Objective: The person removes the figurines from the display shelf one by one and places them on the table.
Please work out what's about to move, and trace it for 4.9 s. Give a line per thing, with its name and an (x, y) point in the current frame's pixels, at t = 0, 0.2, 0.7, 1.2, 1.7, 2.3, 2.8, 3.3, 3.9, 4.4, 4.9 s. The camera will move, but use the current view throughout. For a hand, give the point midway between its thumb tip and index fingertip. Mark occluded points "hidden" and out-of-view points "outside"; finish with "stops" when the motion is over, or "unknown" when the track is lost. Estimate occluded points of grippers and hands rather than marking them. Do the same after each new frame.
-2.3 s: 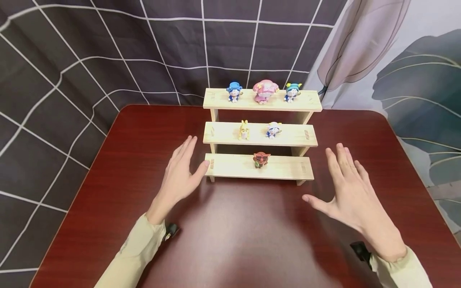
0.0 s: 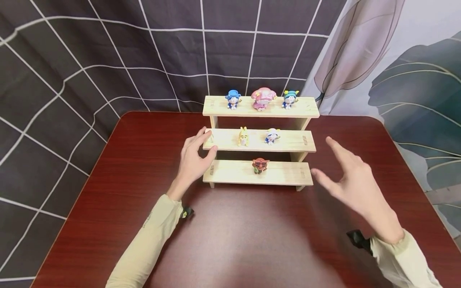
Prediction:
figurine with teal hat: (290, 99) (290, 99) (290, 99) (290, 99) (290, 99) (290, 99) (290, 99) (289, 100) (290, 100) (292, 102) (292, 112)
right hand: (322, 155) (326, 143) (323, 130) (318, 114) (308, 99) (302, 95) (298, 95) (295, 97) (295, 97) (298, 99) (298, 110)

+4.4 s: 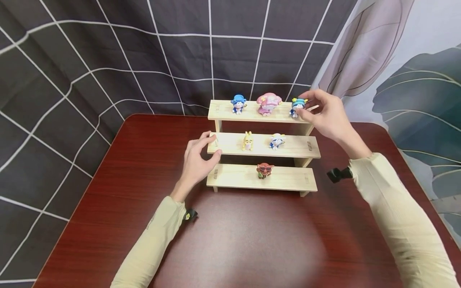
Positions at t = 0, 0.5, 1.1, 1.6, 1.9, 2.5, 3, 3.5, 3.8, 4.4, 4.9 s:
figurine with teal hat: (297, 107) (298, 117) (290, 131) (277, 146) (269, 159) (259, 170) (248, 182) (237, 195) (232, 200) (220, 212) (213, 215)
right hand: (303, 104) (303, 115) (295, 130) (281, 147) (274, 159) (263, 172) (252, 184) (241, 197) (235, 203) (223, 215) (216, 218)

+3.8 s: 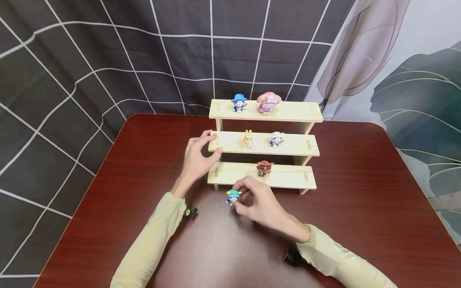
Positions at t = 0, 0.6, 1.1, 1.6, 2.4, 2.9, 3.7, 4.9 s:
figurine with teal hat: (233, 197) (221, 208) (214, 212) stops
right hand: (236, 199) (224, 211) (217, 214) (217, 214) (217, 215) (222, 210) (249, 194) (288, 128)

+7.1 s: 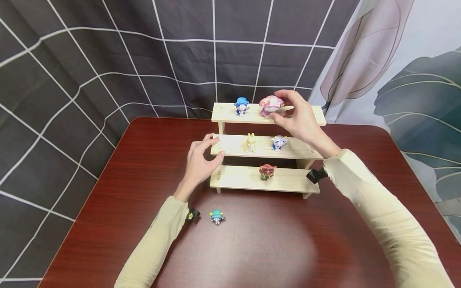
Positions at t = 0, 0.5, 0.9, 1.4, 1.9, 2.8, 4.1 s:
pink figurine: (271, 106) (271, 106) (271, 106) (271, 107) (271, 107) (273, 110) (273, 128)
right hand: (277, 105) (274, 103) (273, 102) (274, 102) (274, 103) (275, 106) (276, 126)

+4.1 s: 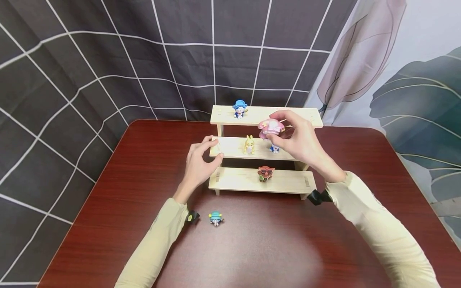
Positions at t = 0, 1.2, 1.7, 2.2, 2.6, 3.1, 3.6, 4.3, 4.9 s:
pink figurine: (271, 130) (264, 158) (260, 169) (256, 182) (253, 189) (248, 198) (246, 205) (244, 209) (242, 212)
right hand: (274, 127) (266, 157) (261, 170) (258, 182) (255, 190) (250, 199) (247, 206) (245, 210) (243, 214)

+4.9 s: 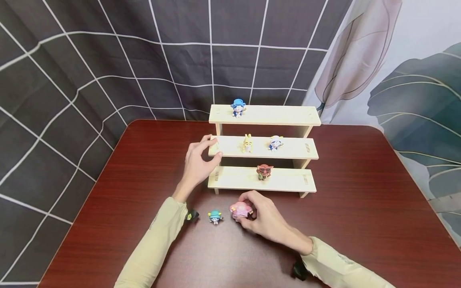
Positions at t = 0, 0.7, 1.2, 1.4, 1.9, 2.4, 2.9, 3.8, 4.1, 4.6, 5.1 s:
right hand: (242, 212) (240, 215) (240, 216) (240, 217) (239, 218) (239, 218) (248, 209) (268, 186) (273, 168) (273, 151) (273, 140)

